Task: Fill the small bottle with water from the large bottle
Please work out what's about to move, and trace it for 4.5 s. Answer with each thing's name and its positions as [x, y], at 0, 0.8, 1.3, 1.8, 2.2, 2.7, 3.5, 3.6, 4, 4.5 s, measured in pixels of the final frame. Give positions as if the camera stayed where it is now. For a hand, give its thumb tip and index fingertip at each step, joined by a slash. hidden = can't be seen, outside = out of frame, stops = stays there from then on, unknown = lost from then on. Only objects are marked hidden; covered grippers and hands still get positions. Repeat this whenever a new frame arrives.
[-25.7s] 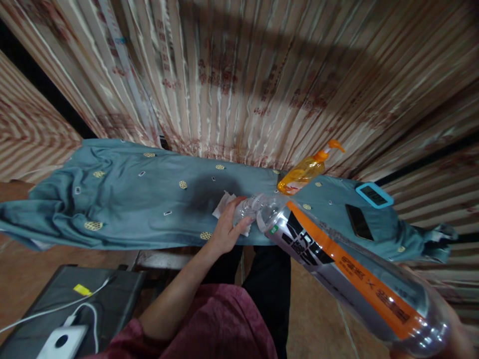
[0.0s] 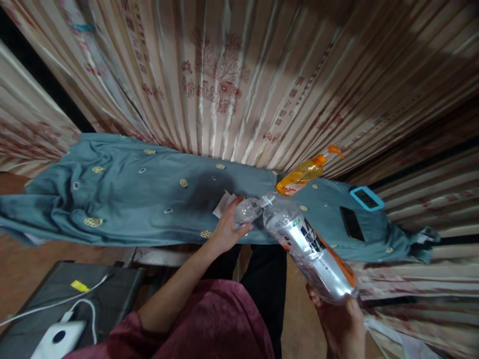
large clear bottle with orange label: [311, 251] [225, 255] [169, 197] [186, 187] [187, 202] [190, 236] [186, 212] [187, 211] [192, 186] [187, 186]
white bottle cap: hidden [288, 218] [288, 218] [287, 218] [281, 237] [217, 236] [211, 206] [212, 205] [205, 167] [187, 162]
left hand: [251, 226]/[243, 198] [226, 288]/[224, 254] [186, 214]/[175, 209] [193, 200]/[178, 187] [191, 216]/[175, 196] [187, 242]/[183, 218] [186, 221]/[180, 199] [187, 219]/[181, 197] [200, 202]/[186, 179] [198, 206]/[173, 181]
right hand: [348, 291]/[330, 265] [265, 278]/[242, 273] [242, 263]/[238, 251] [282, 214]/[287, 212] [270, 242]/[278, 223] [225, 244]/[226, 221] [212, 214]/[224, 213] [211, 210]/[225, 212] [244, 192]/[259, 171] [268, 210]/[274, 201]

